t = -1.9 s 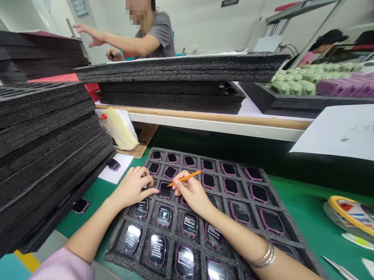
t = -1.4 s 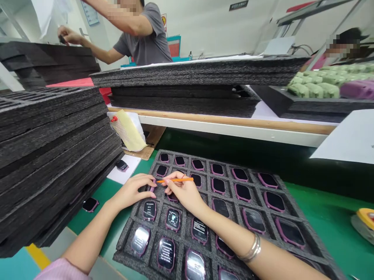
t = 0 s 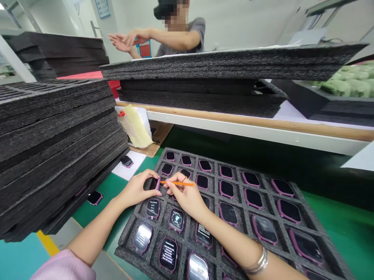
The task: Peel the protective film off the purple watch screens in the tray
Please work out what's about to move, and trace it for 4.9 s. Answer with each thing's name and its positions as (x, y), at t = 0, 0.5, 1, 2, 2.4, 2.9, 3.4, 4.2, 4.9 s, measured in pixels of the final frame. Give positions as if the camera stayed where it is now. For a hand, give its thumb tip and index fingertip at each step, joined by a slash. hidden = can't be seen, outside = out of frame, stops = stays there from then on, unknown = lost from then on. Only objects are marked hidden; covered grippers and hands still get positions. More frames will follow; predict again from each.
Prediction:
orange pointed stick: (178, 184) (185, 182) (179, 206) (174, 207) (174, 208) (175, 206) (175, 206) (222, 193) (210, 204)
purple smartwatch: (153, 184) (157, 187) (166, 184) stops
purple smartwatch: (153, 208) (153, 208) (146, 211) (145, 206) (145, 205) (145, 205) (145, 205) (156, 197) (156, 197)
purple smartwatch: (177, 220) (177, 220) (177, 220) (177, 220) (177, 220) (177, 220) (177, 220) (180, 212) (174, 208)
left hand: (162, 193)/(158, 179) (162, 195)/(160, 190) (151, 221)/(153, 212) (152, 215)/(150, 198) (151, 214)/(149, 198) (151, 211)/(148, 198) (153, 213)/(150, 200) (192, 220)/(189, 213) (182, 216)/(182, 206)
right hand: (165, 180)/(168, 185) (170, 180)/(174, 183) (165, 204)/(165, 205) (164, 206)/(160, 208) (163, 206)/(159, 207) (164, 206)/(161, 207) (165, 204)/(164, 206) (209, 186)/(207, 188) (193, 198)/(197, 202)

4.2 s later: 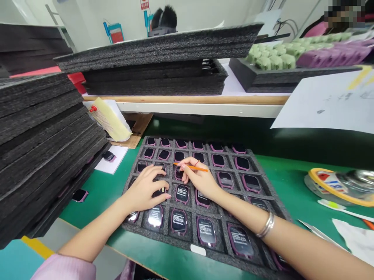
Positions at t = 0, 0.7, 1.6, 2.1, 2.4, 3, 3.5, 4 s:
orange pointed stick: (191, 167) (180, 178) (195, 166) (208, 177) (207, 178) (205, 180) (205, 181) (219, 192)
left hand: (169, 195)/(168, 190) (160, 194)/(161, 186) (168, 194)/(168, 184) (185, 202)/(185, 188) (182, 199)/(186, 191) (182, 197)/(182, 186) (181, 196)/(181, 185) (192, 233)/(187, 216)
right hand: (179, 163)/(180, 167) (165, 176)/(171, 179) (182, 167)/(184, 172) (197, 175)/(198, 177) (195, 176)/(196, 180) (193, 179)/(194, 183) (192, 181)/(194, 184) (203, 188)/(197, 189)

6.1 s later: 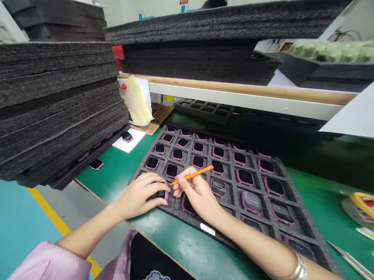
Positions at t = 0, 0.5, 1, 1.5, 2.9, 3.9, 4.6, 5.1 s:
orange pointed stick: (192, 175) (190, 177) (188, 175) (188, 176) (215, 166) (240, 199) (230, 204) (277, 181)
left hand: (167, 203)/(168, 190) (168, 203)/(165, 182) (167, 202)/(161, 182) (146, 189)/(146, 182) (150, 184)/(153, 177) (195, 215)/(196, 202) (197, 218)/(193, 193) (225, 209)/(227, 194)
right hand: (177, 173)/(178, 179) (172, 179)/(176, 184) (171, 177)/(176, 182) (172, 176)/(172, 179) (189, 165)/(193, 167) (221, 192)/(218, 197) (209, 198)/(209, 204) (259, 175)/(252, 177)

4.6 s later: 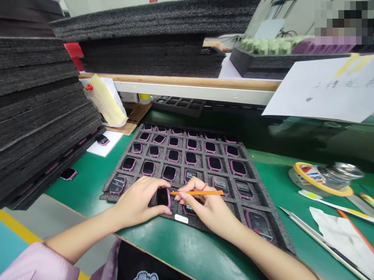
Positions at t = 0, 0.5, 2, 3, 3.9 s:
orange pointed stick: (197, 193) (232, 165) (233, 170) (232, 200) (231, 197)
left hand: (171, 212)/(168, 188) (195, 198)/(198, 184) (201, 200)/(200, 187) (196, 221)/(193, 196) (197, 221)/(196, 196)
right hand: (178, 191)/(180, 196) (216, 162)/(216, 164) (217, 167)/(216, 172) (214, 196)/(212, 203) (215, 194)/(214, 204)

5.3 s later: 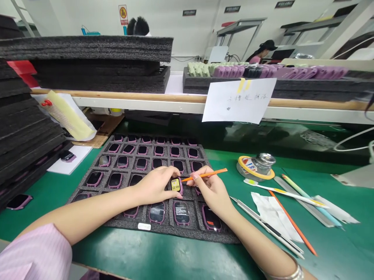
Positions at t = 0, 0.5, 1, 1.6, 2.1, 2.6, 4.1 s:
orange pointed stick: (205, 175) (204, 176) (203, 175) (204, 175) (205, 177) (204, 177) (212, 199)
purple smartwatch: (176, 184) (176, 185) (176, 185) (176, 185) (176, 185) (175, 185) (185, 184)
left hand: (182, 198)/(180, 177) (183, 200)/(179, 180) (183, 199)/(180, 178) (181, 199)/(182, 179) (182, 200)/(182, 179) (182, 198)/(182, 178) (186, 229)/(186, 203)
right hand: (192, 173)/(194, 178) (191, 173)/(193, 178) (189, 173)/(192, 178) (191, 173)/(193, 179) (191, 174)/(193, 179) (189, 175)/(192, 180) (196, 197)/(198, 207)

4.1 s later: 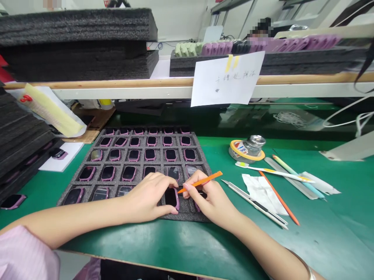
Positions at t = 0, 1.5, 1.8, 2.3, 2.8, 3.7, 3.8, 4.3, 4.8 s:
orange pointed stick: (200, 183) (219, 160) (217, 158) (219, 157) (217, 157) (236, 182) (234, 181) (231, 181) (231, 189)
left hand: (177, 213)/(176, 190) (195, 181)/(194, 165) (194, 180)/(195, 166) (194, 180)/(195, 164) (194, 179)/(195, 164) (203, 213)/(206, 199) (203, 214)/(204, 198) (203, 215)/(202, 189) (204, 216)/(201, 190)
right hand: (184, 183)/(187, 192) (205, 156)/(205, 163) (204, 155)/(205, 163) (205, 154)/(206, 162) (204, 154)/(206, 163) (221, 177)/(215, 185) (220, 176)/(216, 186) (215, 177)/(212, 188) (209, 184)/(210, 194)

